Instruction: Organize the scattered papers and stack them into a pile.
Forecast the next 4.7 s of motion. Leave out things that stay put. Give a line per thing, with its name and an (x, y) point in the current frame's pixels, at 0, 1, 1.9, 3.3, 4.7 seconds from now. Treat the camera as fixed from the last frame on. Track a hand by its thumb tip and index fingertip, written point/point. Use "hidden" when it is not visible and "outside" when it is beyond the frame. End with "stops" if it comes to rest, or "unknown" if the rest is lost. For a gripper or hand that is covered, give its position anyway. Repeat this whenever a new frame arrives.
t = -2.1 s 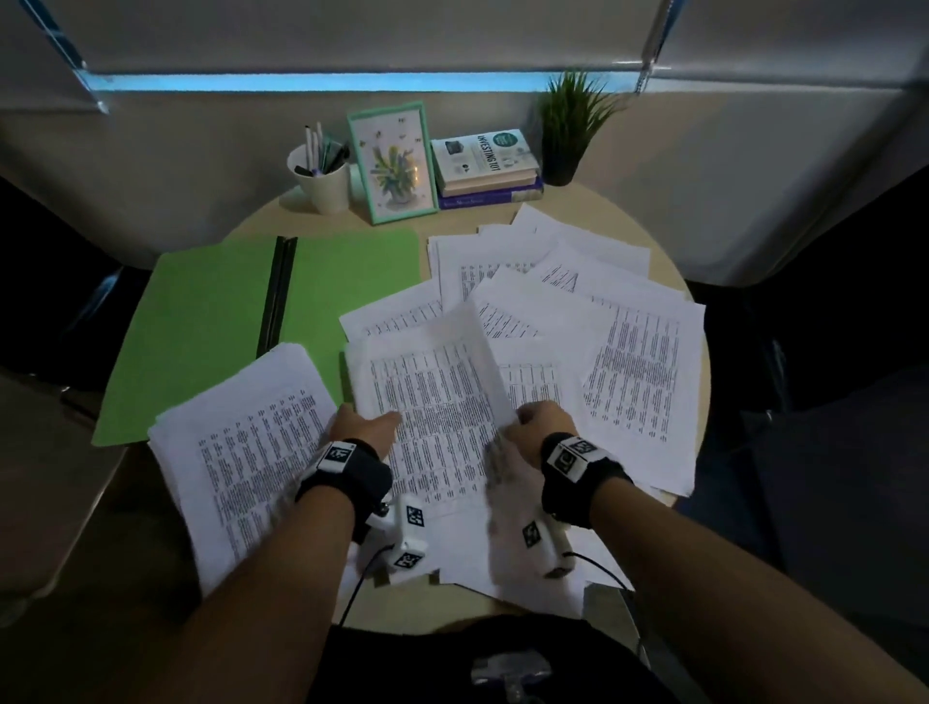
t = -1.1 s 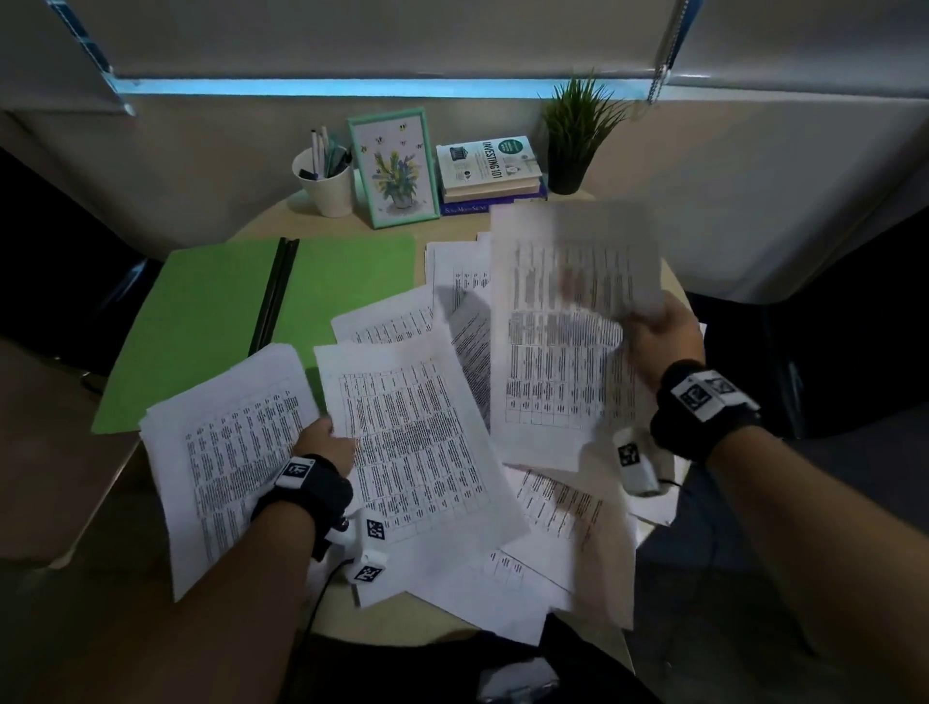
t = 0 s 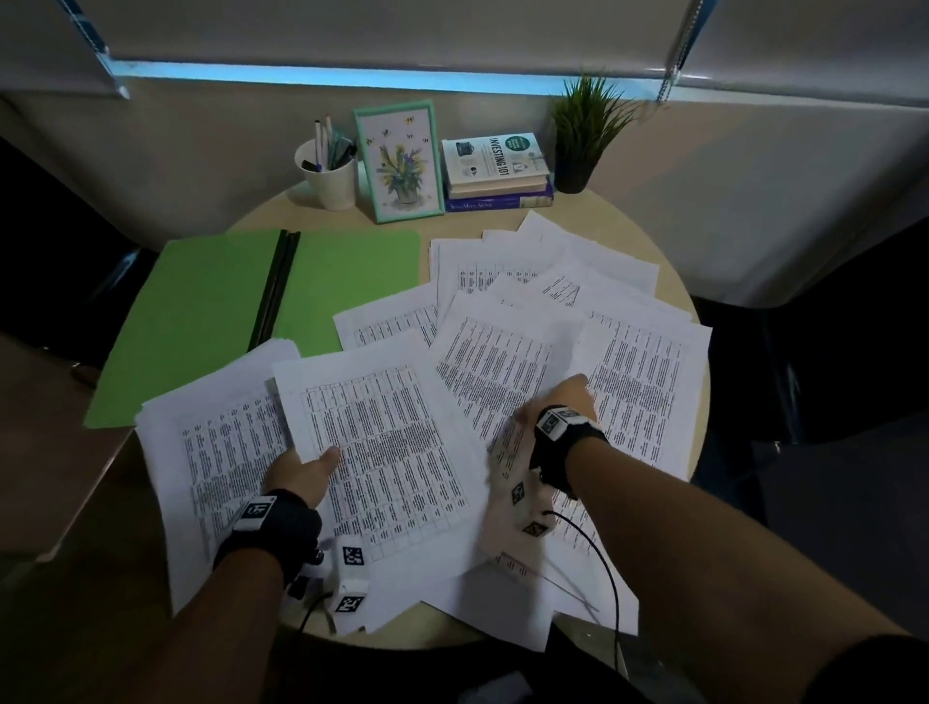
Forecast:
printed sheet: (496, 380) (410, 476) (386, 468) hidden hidden
printed sheet: hidden (520, 358) (501, 290) (223, 465) hidden
printed sheet: hidden hidden hidden (463, 396) (492, 395)
left hand: (337, 445)/(314, 453) (375, 445)/(333, 454) (330, 455)/(306, 453) (182, 508)/(166, 491) (453, 409)/(408, 372)
right hand: (509, 409)/(567, 392) (454, 424)/(471, 414) (549, 287)/(560, 275) (301, 447)/(320, 416) (559, 446)/(561, 429)

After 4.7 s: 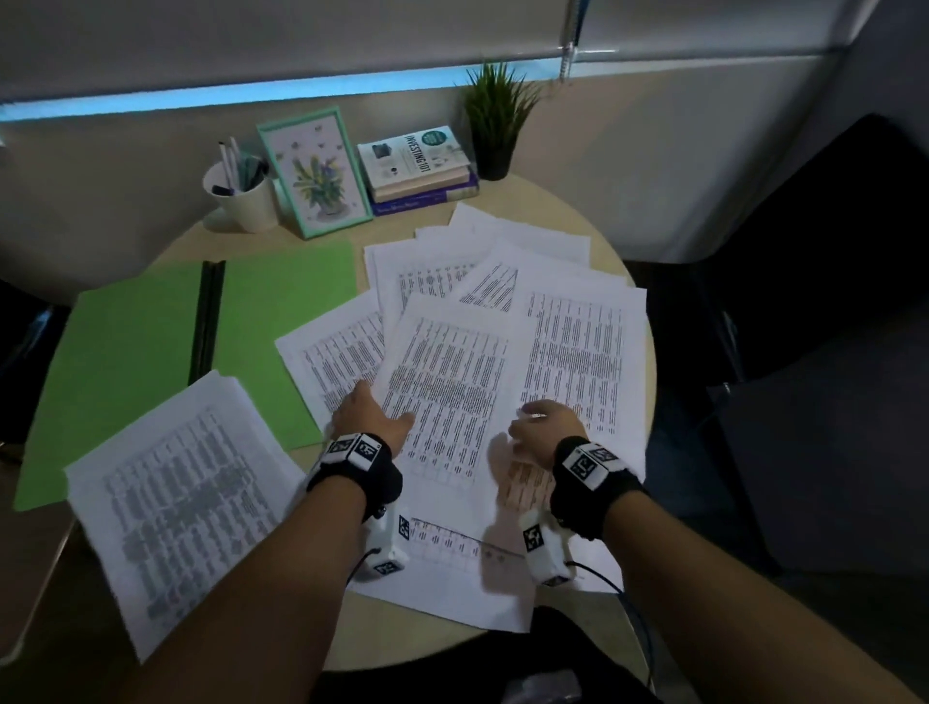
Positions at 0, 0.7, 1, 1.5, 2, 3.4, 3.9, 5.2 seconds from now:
printed sheet: (447, 392) (428, 385) (400, 382) (424, 394) (434, 396) hidden hidden hidden
printed sheet: (578, 363) (565, 359) (564, 358) (590, 363) (564, 263) (394, 431) (341, 417) hidden
printed sheet: (491, 287) (491, 287) (491, 287) (491, 287) hidden (510, 263) (430, 382) (414, 422)
printed sheets: hidden hidden hidden hidden hidden (564, 457) (564, 457) (586, 392)
left hand: (412, 413)/(361, 384) (362, 409)/(361, 398) (347, 425)/(332, 409) (361, 429)/(368, 412) (386, 428)/(378, 417) (360, 451)/(330, 453) (356, 439)/(330, 455) (369, 447)/(364, 449)
right hand: (521, 428)/(521, 411) (576, 395)/(632, 369) (585, 385)/(648, 370) (632, 385)/(665, 385) (636, 271)/(635, 255) (529, 274)/(581, 226) (470, 393)/(508, 326) (647, 354)/(647, 356)

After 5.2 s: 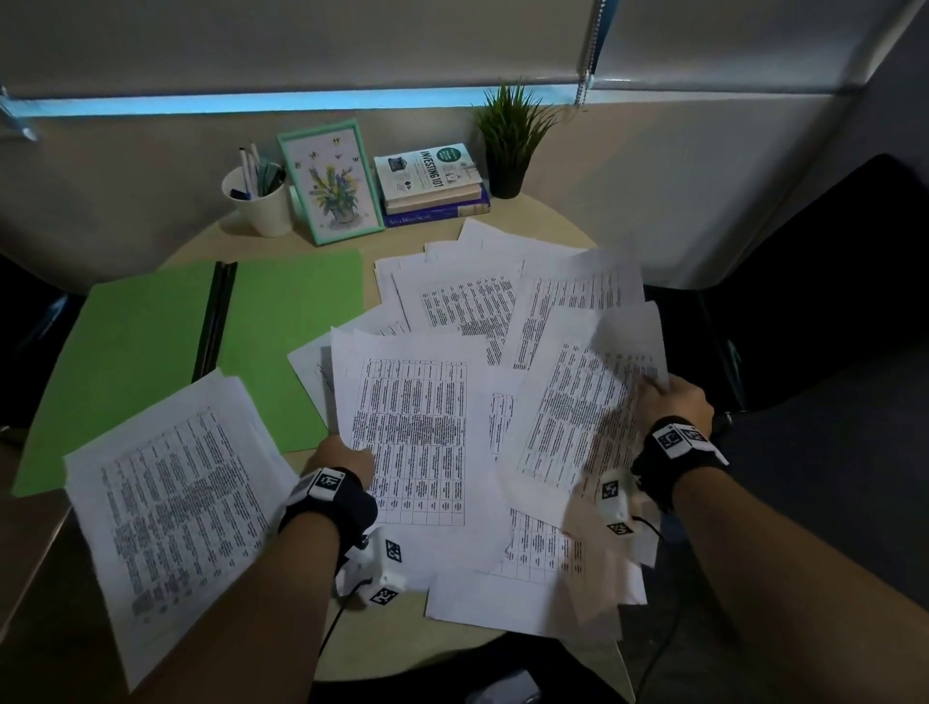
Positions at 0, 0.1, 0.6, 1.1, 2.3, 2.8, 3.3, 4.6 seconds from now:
printed sheets: (584, 414) (574, 423) (559, 405) (614, 257) (439, 479) (400, 360) (379, 338) (240, 431)
left hand: (364, 456)/(360, 457) (362, 457)/(358, 456) (350, 459)/(346, 457) (353, 456)/(348, 453) (400, 447)/(335, 433) (349, 356)/(335, 352) (310, 311)/(288, 299) (144, 433)/(139, 417)
right hand: (647, 380)/(647, 382) (627, 386)/(633, 392) (602, 360)/(609, 362) (673, 226)/(689, 212) (477, 419)/(487, 423) (444, 346)/(452, 340) (425, 323)/(428, 302) (316, 381)/(320, 337)

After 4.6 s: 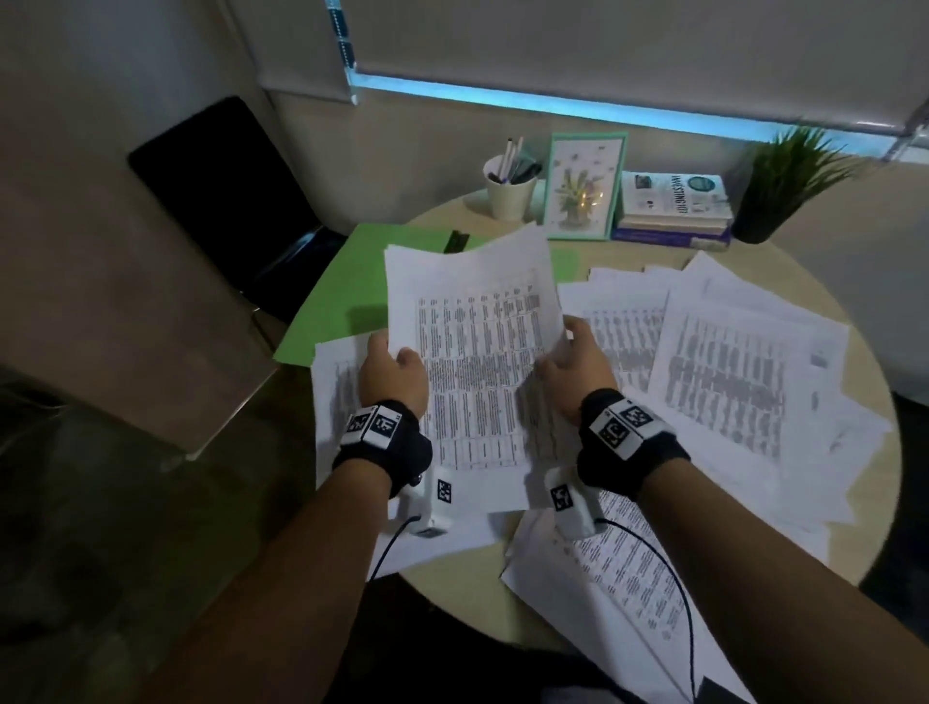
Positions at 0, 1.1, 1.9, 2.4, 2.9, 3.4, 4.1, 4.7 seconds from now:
stack of printed papers: (341, 406) (401, 433) (386, 436) stops
printed sheet: (627, 563) (627, 563) (681, 529) (571, 458) (536, 452) (548, 456) (525, 478) hidden
printed sheet: (726, 380) (726, 380) (726, 380) (726, 380) (724, 377) (764, 379) (592, 401) (531, 421)
left hand: (401, 347)/(396, 334) (367, 380)/(348, 349) (646, 483)/(606, 441) (514, 408)/(492, 404) (481, 412)/(466, 419) (490, 419)/(479, 426) (493, 409)/(484, 424) (485, 436)/(476, 415)
right hand: (545, 357)/(558, 320) (453, 385)/(470, 373) (737, 546)/(793, 533) (751, 436)/(816, 439) (707, 431)/(789, 431) (781, 426)/(794, 433) (634, 458)/(656, 418) (673, 401)/(728, 381)

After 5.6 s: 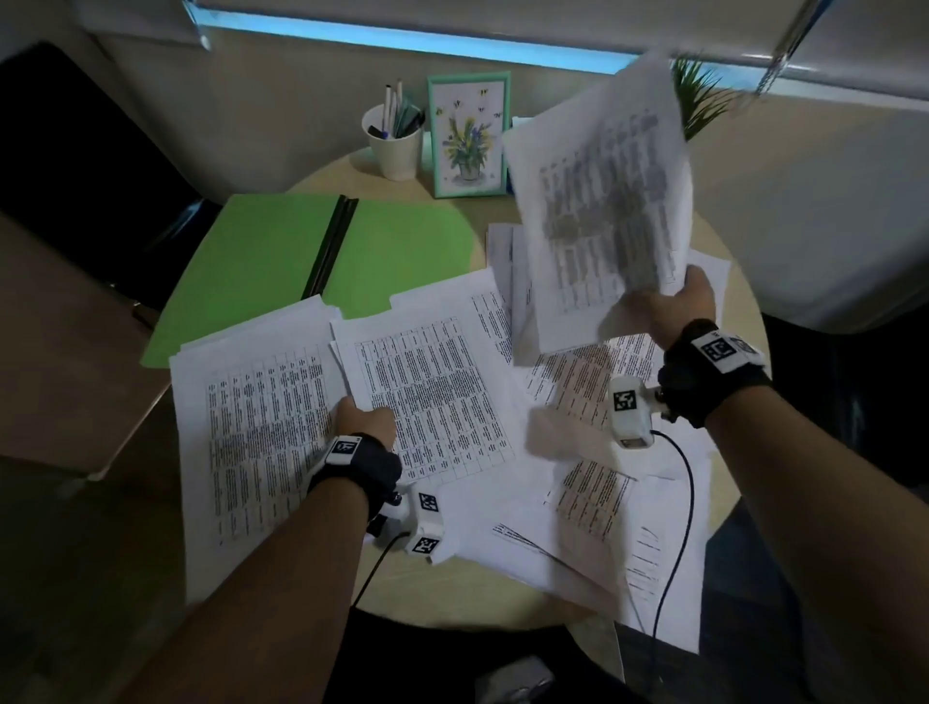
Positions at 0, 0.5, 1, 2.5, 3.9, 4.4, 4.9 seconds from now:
printed sheet: (602, 210) (457, 390) (443, 401) (399, 436) hidden hidden hidden
printed sheet: (588, 377) (588, 377) (606, 351) (486, 416) hidden hidden hidden
left hand: (381, 413)/(361, 407) (419, 387)/(366, 405) (386, 419)/(382, 406) (393, 424)/(392, 431) (193, 427)/(167, 409) (215, 406)/(190, 397) (215, 433)/(190, 452)
right hand: (634, 292)/(656, 277) (501, 463)/(533, 425) (592, 395)/(685, 372) (553, 393)/(553, 380) (328, 401)/(366, 370) (314, 369)/(334, 369) (345, 380)/(361, 391)

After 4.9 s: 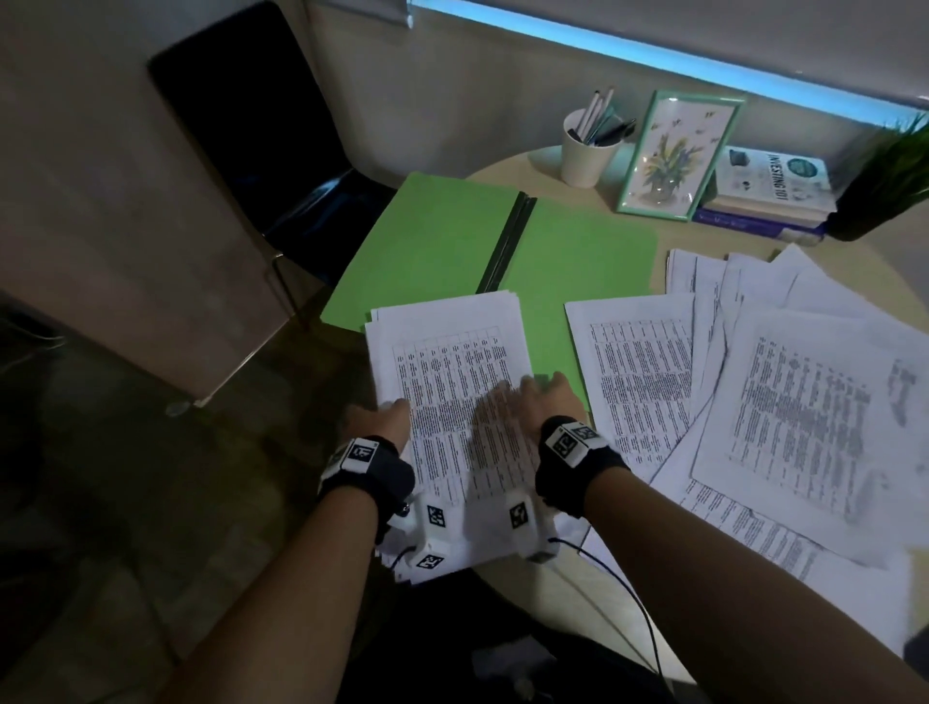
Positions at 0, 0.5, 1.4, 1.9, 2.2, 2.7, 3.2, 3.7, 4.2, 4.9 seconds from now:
stack of printed papers: (457, 418) (459, 419) (440, 406) stops
printed sheet: (795, 424) (795, 424) (771, 422) (695, 399) (614, 405) (608, 402) (570, 365) hidden hidden hidden
printed sheet: hidden hidden hidden (868, 411) (817, 409) (834, 369) (713, 390) (610, 382) (602, 376) (602, 377)
printed sheet: hidden hidden hidden hidden hidden hidden (901, 395) (864, 391) (813, 366) (762, 348)
left hand: (405, 403)/(366, 413) (440, 432)/(377, 447) (711, 432)/(647, 399) (698, 425)/(625, 399) (597, 428)/(542, 404) (588, 424)/(534, 400) (619, 385)/(550, 401) (560, 405)/(527, 386) (552, 405)/(530, 392) (557, 406)/(533, 398)
right hand: (535, 380)/(541, 393) (542, 428)/(549, 429) (790, 501)/(829, 483) (770, 472)/(780, 460) (850, 444)/(918, 441) (878, 414)/(875, 416) (758, 407)/(759, 405) (866, 424)/outside (852, 404)/(895, 390) (749, 391)/(785, 391)

